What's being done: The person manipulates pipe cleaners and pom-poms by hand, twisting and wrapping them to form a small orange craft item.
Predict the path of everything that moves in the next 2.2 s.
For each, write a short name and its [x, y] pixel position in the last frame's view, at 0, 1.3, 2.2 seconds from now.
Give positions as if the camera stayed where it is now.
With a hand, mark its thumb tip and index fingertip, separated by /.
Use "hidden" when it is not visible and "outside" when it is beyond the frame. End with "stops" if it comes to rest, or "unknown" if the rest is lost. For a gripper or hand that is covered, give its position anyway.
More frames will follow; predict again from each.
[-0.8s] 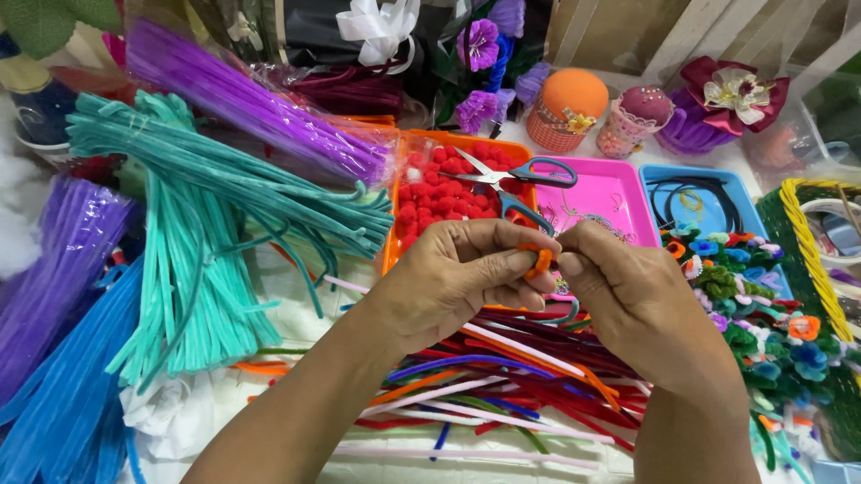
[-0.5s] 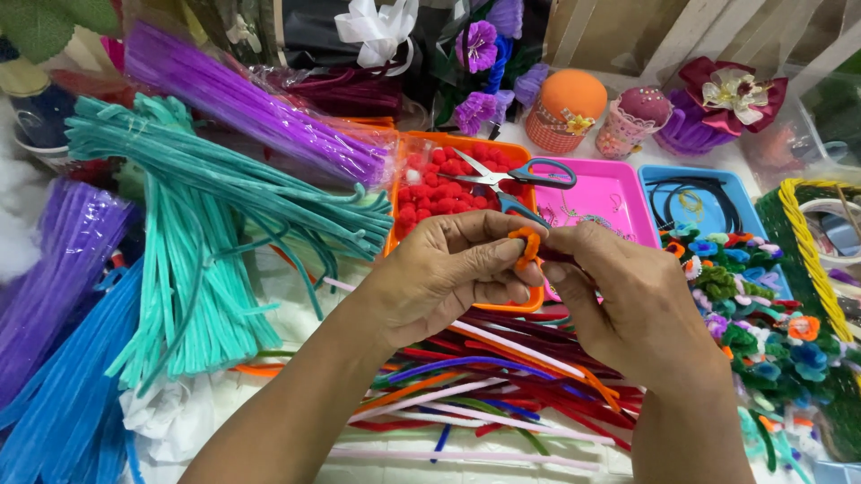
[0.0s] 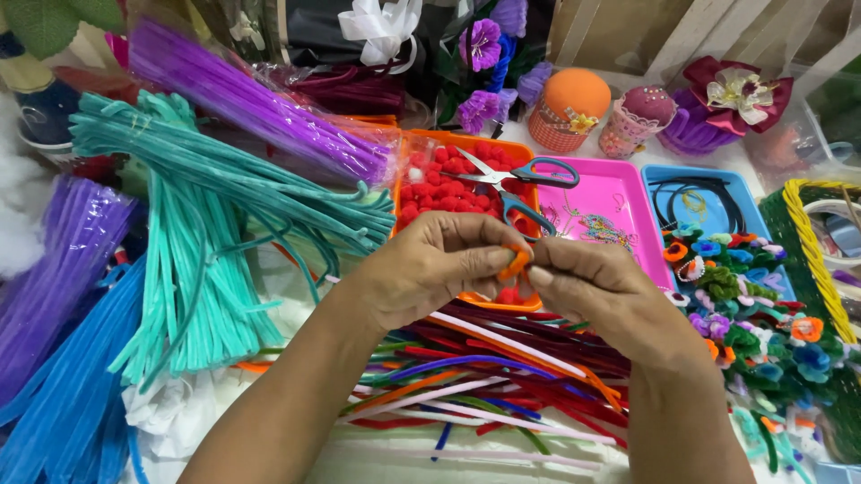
orange pipe cleaner flower: [515, 263] [496, 207] [474, 193]
left hand: [505, 259]/[523, 251] [503, 218]/[506, 202] [491, 199]/[484, 197]
right hand: [532, 277]/[523, 291] [538, 237]/[517, 251] [523, 218]/[546, 184]

